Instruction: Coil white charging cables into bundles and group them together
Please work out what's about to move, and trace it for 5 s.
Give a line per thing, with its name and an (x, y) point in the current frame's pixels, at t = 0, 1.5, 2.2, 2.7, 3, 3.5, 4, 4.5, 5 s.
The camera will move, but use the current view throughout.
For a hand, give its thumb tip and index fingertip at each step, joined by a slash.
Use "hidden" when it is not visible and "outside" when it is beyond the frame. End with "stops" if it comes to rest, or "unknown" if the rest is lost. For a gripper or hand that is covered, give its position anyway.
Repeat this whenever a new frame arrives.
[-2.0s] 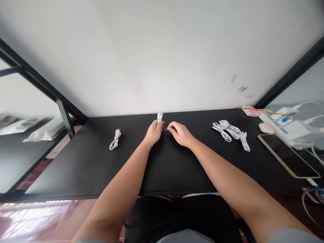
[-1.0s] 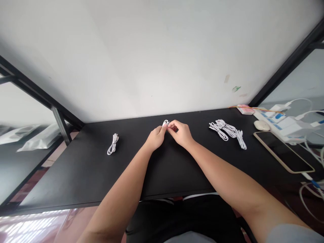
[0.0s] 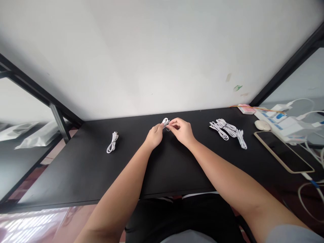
white charging cable: (165, 124) (167, 123) (168, 122) (168, 123) (169, 123) (167, 123) (168, 128) (168, 135) (168, 125)
right hand: (167, 126)/(169, 126) (167, 125)/(166, 128) (166, 125)/(169, 128) (166, 125)/(168, 129) (166, 125)/(168, 129) (165, 126)/(167, 131) (170, 126)/(168, 126) (171, 134)/(169, 134) (170, 123)/(171, 127)

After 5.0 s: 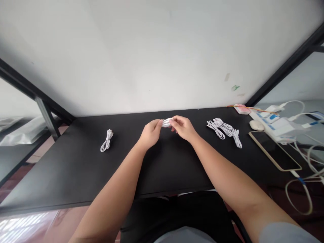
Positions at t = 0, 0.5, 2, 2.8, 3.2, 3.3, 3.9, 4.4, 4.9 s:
white charging cable: (166, 123) (165, 119) (164, 119) (164, 122) (164, 126) stops
left hand: (162, 121)/(162, 130) (160, 119)/(161, 127) (160, 119)/(160, 123) (162, 121)/(163, 129) (166, 123)/(164, 134) (167, 124)/(164, 134) (166, 129)/(165, 129) (168, 127)/(166, 128) (169, 128)/(167, 128)
right hand: (168, 122)/(168, 125) (166, 123)/(164, 124) (164, 124)/(164, 125) (165, 126)/(164, 128) (166, 126)/(166, 128) (166, 127)/(166, 128) (165, 131)/(166, 130) stops

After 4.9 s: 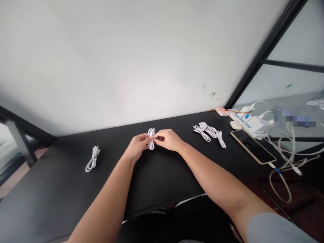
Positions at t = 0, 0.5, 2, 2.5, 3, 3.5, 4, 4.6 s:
white charging cable: (151, 138) (148, 139) (150, 138) (150, 138) (148, 138) (155, 135) (174, 134) (195, 134)
white charging cable: (93, 159) (93, 159) (93, 159) (93, 159) (93, 159) (93, 159) (93, 159) (110, 152)
left hand: (155, 138)/(154, 138) (153, 137)/(150, 137) (154, 137)/(150, 136) (154, 138)/(150, 135) (153, 135)/(148, 134) (155, 136)/(151, 135) (152, 136)/(150, 138) (107, 142)/(99, 141)
right hand: (154, 141)/(153, 141) (153, 139)/(152, 140) (154, 139)/(155, 141) (154, 138)/(156, 141) (153, 139)/(153, 139) (163, 138)/(164, 138) unknown

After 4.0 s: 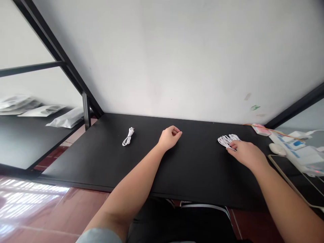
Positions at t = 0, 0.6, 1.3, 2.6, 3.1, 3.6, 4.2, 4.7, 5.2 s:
white charging cable: (209, 137) (233, 143) stops
white charging cable: (128, 137) (143, 135) (165, 132) (182, 137) (182, 138) (181, 134) (183, 135) (184, 137) (185, 138)
left hand: (181, 133)/(179, 134) (144, 126)/(137, 124) (170, 132)/(164, 134) (186, 135)/(182, 138) (187, 138)/(182, 138) (185, 133)/(181, 134) (187, 135)/(183, 134) (187, 137)/(183, 136) (189, 138)/(187, 137)

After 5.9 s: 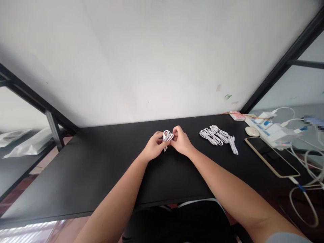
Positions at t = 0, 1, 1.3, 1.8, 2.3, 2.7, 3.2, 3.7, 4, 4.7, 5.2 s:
white charging cable: (167, 138) (171, 138) (170, 141) (164, 136) (166, 136) (167, 136) (167, 135) (165, 135) (159, 133) (166, 137) (167, 147)
left hand: (171, 142)/(170, 137) (174, 143)/(166, 123) (172, 144)/(169, 132) (163, 131)/(164, 132) (168, 137)/(165, 133) (168, 139)/(166, 134) (169, 137)/(166, 131) (162, 132)/(161, 132) (148, 126)/(150, 129) (127, 124)/(127, 127) (158, 130)/(157, 129)
right hand: (169, 140)/(174, 134) (172, 132)/(177, 130) (176, 127)/(182, 128) (174, 129)/(174, 130) (168, 133)/(169, 137) (168, 132)/(171, 137) (170, 131)/(170, 134) (169, 132)/(170, 135) (177, 125)/(177, 129) (205, 113)/(203, 117) (176, 128)/(174, 127)

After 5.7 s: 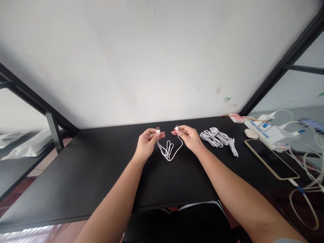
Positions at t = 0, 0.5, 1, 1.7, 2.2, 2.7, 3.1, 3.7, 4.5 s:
white charging cable: (168, 150) (167, 134) (168, 132) (168, 143) (168, 143) (164, 141) (167, 145) (166, 148) (165, 134)
left hand: (160, 133)/(158, 133) (164, 139)/(163, 138) (163, 138)/(162, 137) (162, 135)/(161, 134) (161, 135)/(160, 134) (148, 129)/(151, 130) (160, 149)/(154, 136) (159, 141)/(151, 148) (153, 135)/(152, 138)
right hand: (176, 130)/(174, 130) (177, 133)/(175, 131) (179, 133)/(176, 132) (176, 133)/(174, 130) (176, 132)/(174, 129) (182, 128)/(178, 127) (179, 135)/(183, 142) (175, 153)/(177, 153) (184, 132)/(180, 128)

